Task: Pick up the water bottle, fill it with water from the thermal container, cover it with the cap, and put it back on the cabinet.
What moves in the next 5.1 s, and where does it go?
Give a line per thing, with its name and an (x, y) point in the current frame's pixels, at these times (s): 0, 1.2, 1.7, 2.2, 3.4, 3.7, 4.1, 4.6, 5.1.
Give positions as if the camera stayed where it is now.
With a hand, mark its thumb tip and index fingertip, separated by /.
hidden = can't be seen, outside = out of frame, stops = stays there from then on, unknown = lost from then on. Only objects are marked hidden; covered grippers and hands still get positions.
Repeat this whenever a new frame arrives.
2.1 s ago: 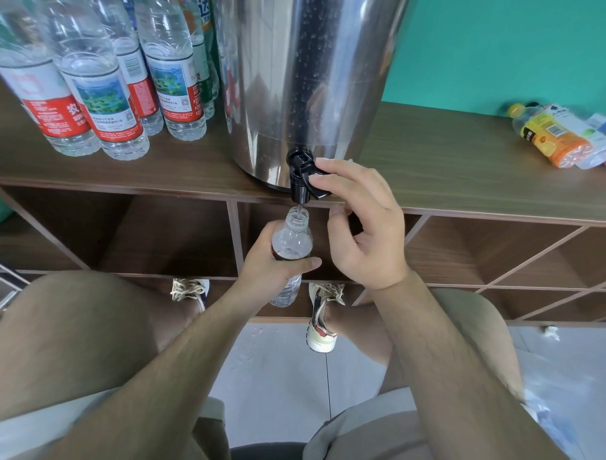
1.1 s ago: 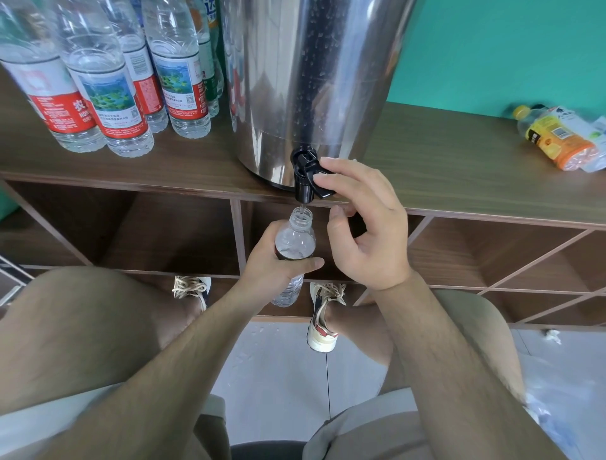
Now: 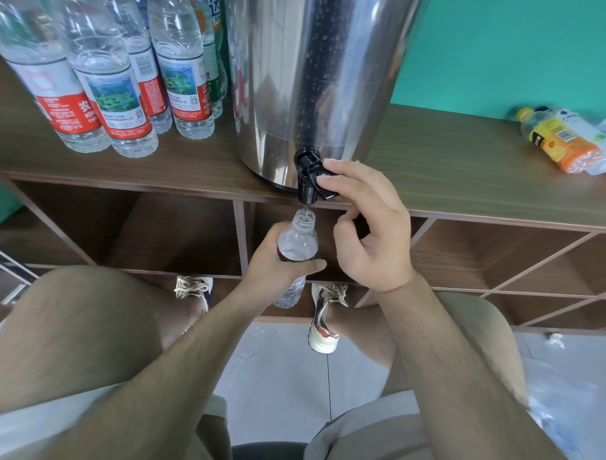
right hand: (354, 220)/(327, 180) (354, 217)/(326, 180) (354, 218)/(326, 180) (354, 215)/(328, 181) (354, 215)/(329, 181) (349, 205)/(328, 181) (346, 195)/(328, 180) (342, 195)/(325, 178) (345, 190)/(324, 176)

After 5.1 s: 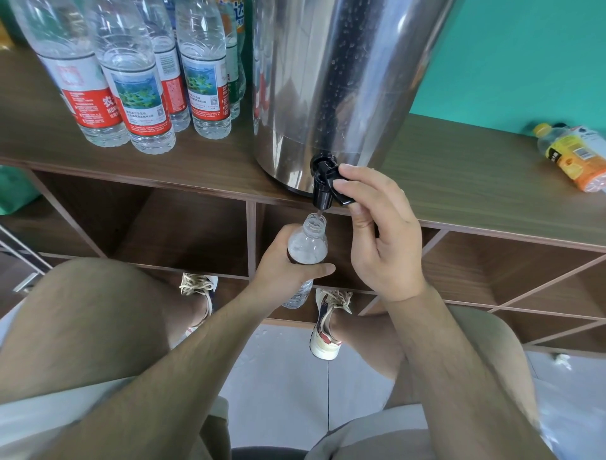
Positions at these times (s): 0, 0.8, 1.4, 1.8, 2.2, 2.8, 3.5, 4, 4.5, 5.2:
clear bottle with black label: (306, 258) (305, 258) (305, 258) (305, 256) (305, 253) (306, 255) (320, 280) (328, 295) (338, 299) (175, 73)
translucent white bottle cap: hidden hidden hidden hidden hidden (394, 194) (357, 251) (357, 268) hidden hidden
black tap lever: (340, 190) (340, 190) (342, 188) (341, 183) (333, 146) (331, 151) stops
left hand: (333, 267)/(312, 229) (333, 268)/(311, 229) (332, 267)/(310, 229) (331, 265)/(310, 229) (332, 263)/(310, 225) (334, 264)/(313, 229) (346, 299)/(329, 258) (346, 313)/(340, 272) (353, 319)/(361, 271) (234, 111)/(181, 51)
right hand: (361, 197)/(341, 182) (363, 195)/(342, 183) (367, 196)/(345, 183) (370, 191)/(345, 179) (348, 143)/(335, 132) (386, 195)/(410, 174) (355, 263)/(356, 240) (363, 274)/(350, 254) (346, 254)/(390, 271) outside/(222, 9)

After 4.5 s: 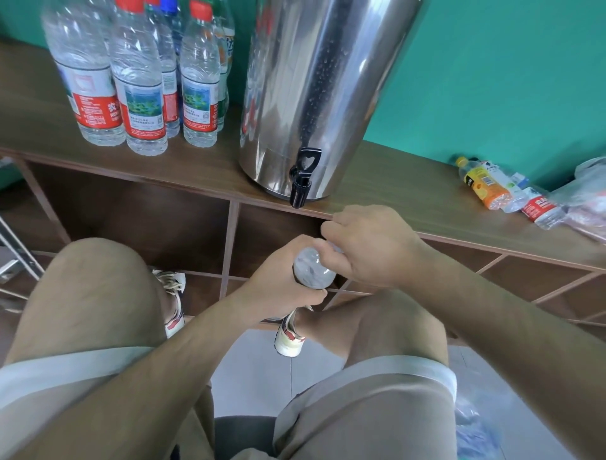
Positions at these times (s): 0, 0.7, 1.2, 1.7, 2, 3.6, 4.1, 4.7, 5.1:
clear bottle with black label: (309, 273) (212, 111) (197, 97) (192, 96) stops
translucent white bottle cap: hidden hidden (195, 28) (183, 18) (189, 19) stops
clear bottle with blue label: (524, 183) (524, 183) (524, 183) (524, 183) (524, 183) hidden hidden (487, 127) (511, 77)
small white bottle cap: hidden hidden hidden hidden hidden hidden hidden (493, 88) outside
orange-label bottle with yellow cap: (484, 185) (484, 185) (484, 185) (484, 185) (484, 185) (471, 186) (390, 171) (375, 163) (375, 163)
white-label bottle with black cap: (504, 185) (504, 185) (504, 185) (504, 185) (504, 185) (498, 186) (417, 176) (401, 167) (401, 167)
red-label bottle with red cap: (538, 208) (538, 208) (538, 208) (538, 208) (538, 208) hidden hidden (434, 184) (434, 184)
left hand: (319, 292)/(326, 254) (237, 127)/(203, 82) (209, 123)/(168, 60) (197, 128)/(166, 72) (234, 93)/(237, 67) (511, 204)/(515, 192) (430, 194)/(436, 184) (465, 142)/(460, 128) (555, 76)/(519, 71)
right hand: (316, 236)/(347, 250) (196, 13)/(241, 61) (176, 35)/(197, 19) (186, 74)/(188, 2) (257, 51)/(261, 48) unknown

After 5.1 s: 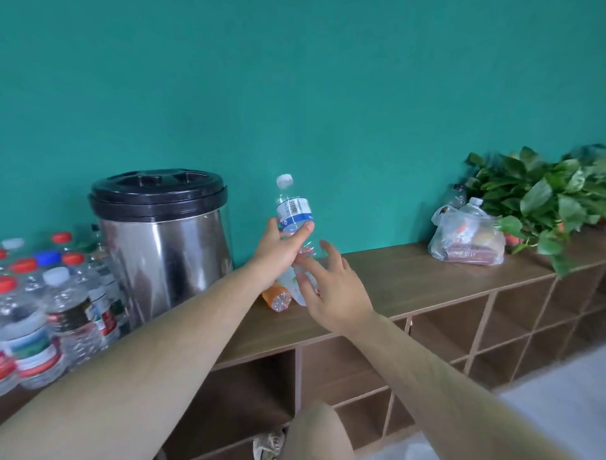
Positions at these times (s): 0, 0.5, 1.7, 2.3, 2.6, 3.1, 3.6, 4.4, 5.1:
clear bottle with blue label: (296, 224) (176, 401) outside (181, 428) (174, 428) (178, 421) stops
small white bottle cap: (284, 181) hidden hidden (250, 336) hidden hidden hidden hidden hidden
black tap lever: (171, 344) (171, 344) (171, 344) (171, 344) (171, 344) (172, 343) (176, 361) (188, 362) (184, 364)
left hand: (312, 221)/(297, 220) (232, 372)/(211, 321) (190, 421)/(175, 394) (213, 425)/(193, 406) (204, 430)/(185, 413) (208, 424)/(188, 403) (211, 421)/(188, 401) (214, 419)/(189, 401) (215, 417)/(188, 398)
right hand: (300, 275)/(296, 261) (230, 250)/(266, 257) (213, 345)/(229, 342) (249, 339)/(252, 327) (220, 329)/(217, 315) (172, 344)/(167, 344) (190, 367)/(173, 360) (189, 379)/(183, 356) (192, 380)/(183, 359)

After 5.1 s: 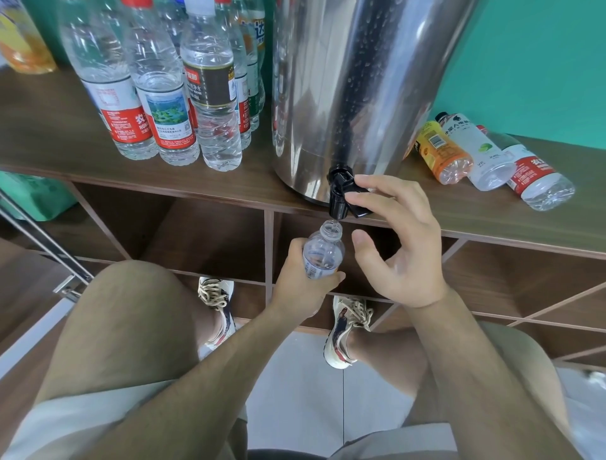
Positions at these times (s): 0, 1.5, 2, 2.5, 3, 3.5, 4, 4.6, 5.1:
right hand: (359, 225)/(354, 194) (363, 216)/(356, 196) (376, 226)/(358, 196) stops

